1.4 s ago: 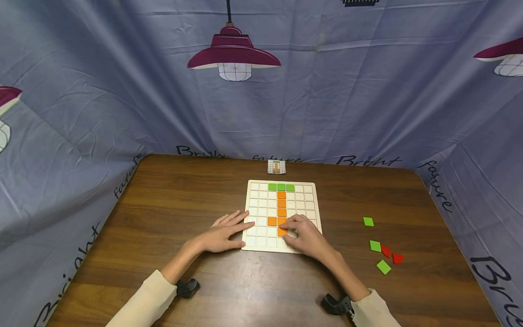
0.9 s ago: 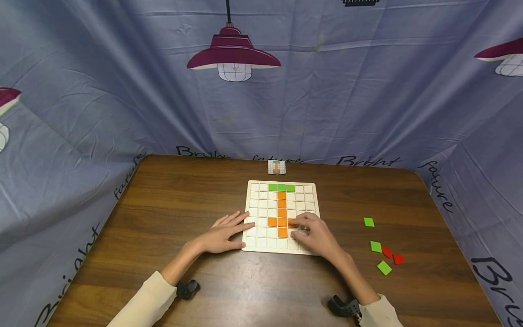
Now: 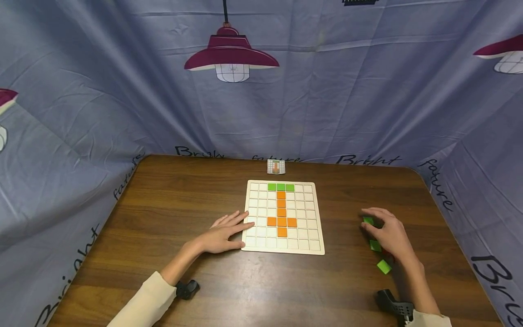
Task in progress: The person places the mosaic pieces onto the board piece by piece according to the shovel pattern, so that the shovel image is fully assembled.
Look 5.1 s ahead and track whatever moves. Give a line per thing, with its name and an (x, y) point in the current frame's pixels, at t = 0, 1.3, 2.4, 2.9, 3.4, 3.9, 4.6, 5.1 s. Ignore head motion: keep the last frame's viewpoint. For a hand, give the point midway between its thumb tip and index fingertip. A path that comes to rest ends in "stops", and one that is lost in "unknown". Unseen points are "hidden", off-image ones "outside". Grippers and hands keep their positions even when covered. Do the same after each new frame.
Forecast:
green square tile: (369, 221) (364, 220) (307, 227) (296, 231) stops
right hand: (367, 218) (370, 221) (311, 228) (300, 231) (297, 233) (296, 234) (349, 230) (390, 251)

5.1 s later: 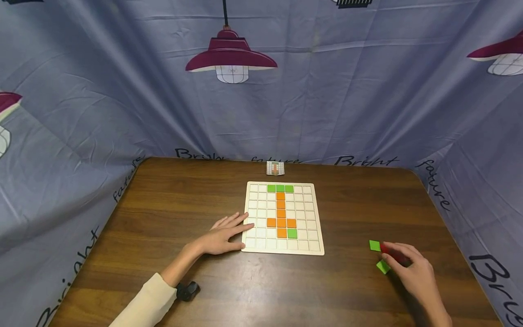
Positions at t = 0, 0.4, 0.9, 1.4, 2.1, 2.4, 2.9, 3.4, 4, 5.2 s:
green square tile: (382, 266) (383, 265) (382, 265) (340, 247) (290, 235) (278, 232) (272, 232) stops
right hand: (389, 250) (388, 265) (385, 265) (344, 249) (293, 236) (281, 233) (275, 233) (274, 234) (294, 225) (383, 240)

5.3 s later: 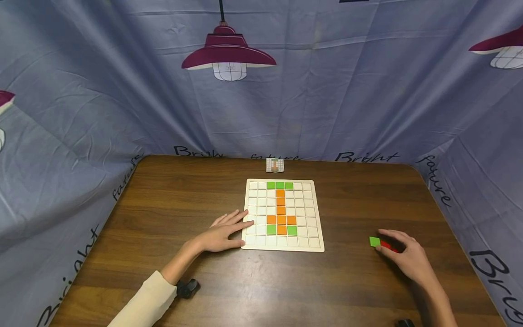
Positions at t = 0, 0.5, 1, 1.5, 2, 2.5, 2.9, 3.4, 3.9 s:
green square tile: (374, 242) (374, 240) (369, 238) (333, 233) (294, 234) (283, 240) stops
right hand: (384, 239) (380, 242) (374, 239) (339, 236) (300, 237) (288, 241) (288, 242) (286, 243) (304, 232)

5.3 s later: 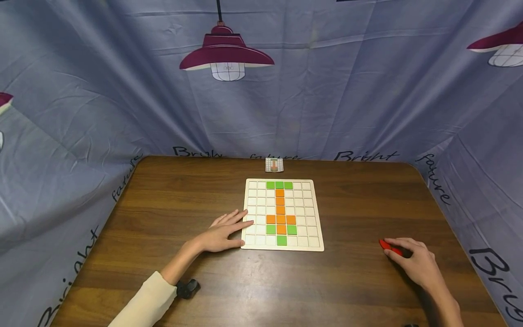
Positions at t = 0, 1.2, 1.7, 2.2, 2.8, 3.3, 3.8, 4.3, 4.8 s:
red quarter-circle tile: (384, 244) (305, 231) (275, 235) (272, 239) stops
right hand: (391, 246) (311, 233) (281, 238) (277, 241) (276, 242) (275, 242) (279, 242) (329, 233) (396, 249)

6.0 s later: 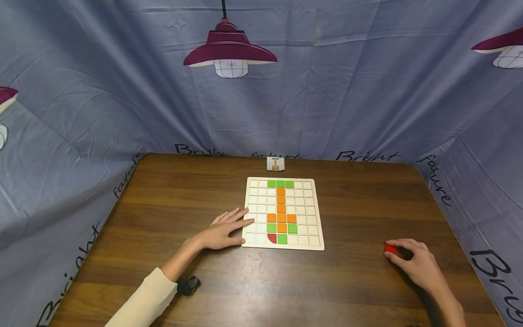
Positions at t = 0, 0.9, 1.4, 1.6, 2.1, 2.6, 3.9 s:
red quarter-circle tile: (390, 249) (309, 233) (297, 237) (295, 238) stops
right hand: (391, 249) (311, 236) (298, 241) (297, 241) stops

